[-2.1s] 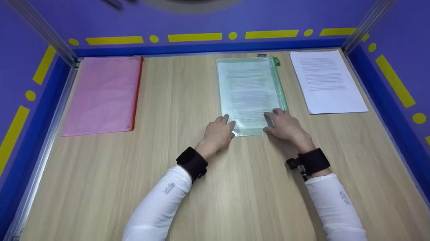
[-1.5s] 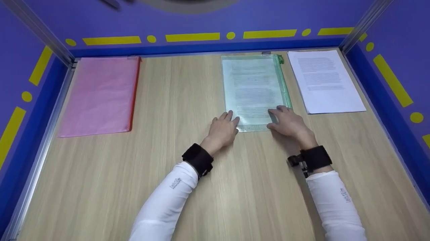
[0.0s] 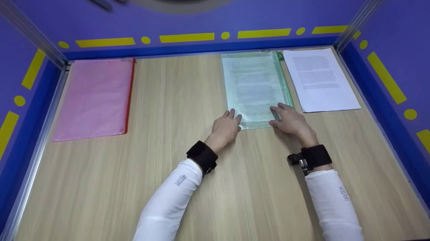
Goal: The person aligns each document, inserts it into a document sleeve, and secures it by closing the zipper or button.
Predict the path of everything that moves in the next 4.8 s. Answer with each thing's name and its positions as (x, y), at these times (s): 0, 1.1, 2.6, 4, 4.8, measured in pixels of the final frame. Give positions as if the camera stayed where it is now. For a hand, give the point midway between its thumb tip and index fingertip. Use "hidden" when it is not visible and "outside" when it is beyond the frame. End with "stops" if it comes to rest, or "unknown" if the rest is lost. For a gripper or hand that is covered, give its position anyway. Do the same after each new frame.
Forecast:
pink document sleeve with red zipper: (95, 98) (95, 98) (95, 98) (130, 104) (131, 104)
left hand: (243, 124) (207, 125) (129, 128) (158, 135) (153, 137)
right hand: (273, 117) (266, 112) (232, 112) (227, 116) (226, 118)

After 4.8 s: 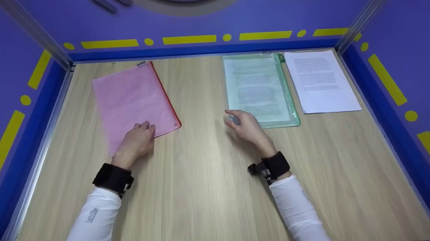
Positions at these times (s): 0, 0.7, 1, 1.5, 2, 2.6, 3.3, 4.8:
pink document sleeve with red zipper: (134, 104) (137, 101) (141, 100) (154, 102) (165, 104) (170, 106) (184, 121) (199, 120)
left hand: (155, 136) (163, 129) (170, 124) (183, 122) (197, 127) (207, 134) (194, 129) (189, 137)
right hand: (227, 119) (225, 120) (223, 121) (219, 118) (214, 113) (212, 115) (226, 116) (239, 116)

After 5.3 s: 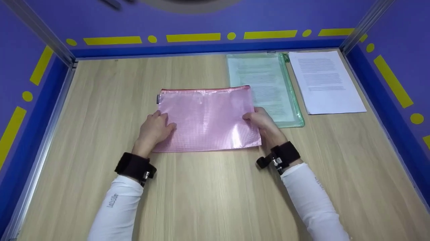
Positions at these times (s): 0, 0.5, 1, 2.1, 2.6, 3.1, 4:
pink document sleeve with red zipper: (206, 119) (207, 118) (207, 119) (209, 119) (218, 117) (221, 120) (221, 123)
left hand: (174, 122) (163, 115) (168, 120) (171, 114) (179, 115) (184, 112) (182, 97)
right hand: (246, 118) (245, 117) (244, 117) (247, 113) (259, 94) stops

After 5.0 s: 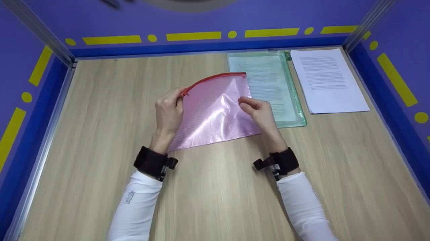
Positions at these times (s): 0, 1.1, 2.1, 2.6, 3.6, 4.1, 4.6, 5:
pink document sleeve with red zipper: (215, 112) (222, 118) (224, 117) stops
left hand: (188, 93) (203, 109) (210, 114) stops
right hand: (243, 104) (215, 117) (211, 123) (212, 119) (218, 108) (221, 104) (225, 101) (230, 98)

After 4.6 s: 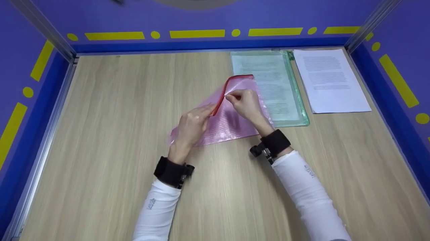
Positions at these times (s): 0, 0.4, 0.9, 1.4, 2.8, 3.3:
pink document sleeve with red zipper: (228, 116) (229, 116) (230, 117) (234, 119) stops
left hand: (216, 112) (217, 112) (215, 111) (213, 111) (204, 107) (200, 107)
right hand: (228, 99) (233, 96) (242, 93) (251, 90) (277, 89) (281, 88)

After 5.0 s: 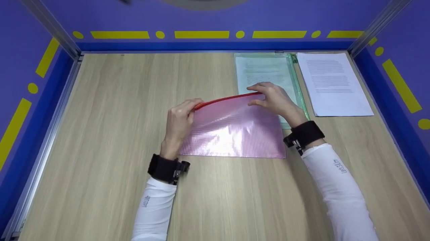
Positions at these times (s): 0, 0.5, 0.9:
left hand: (201, 106) (197, 103) (188, 96)

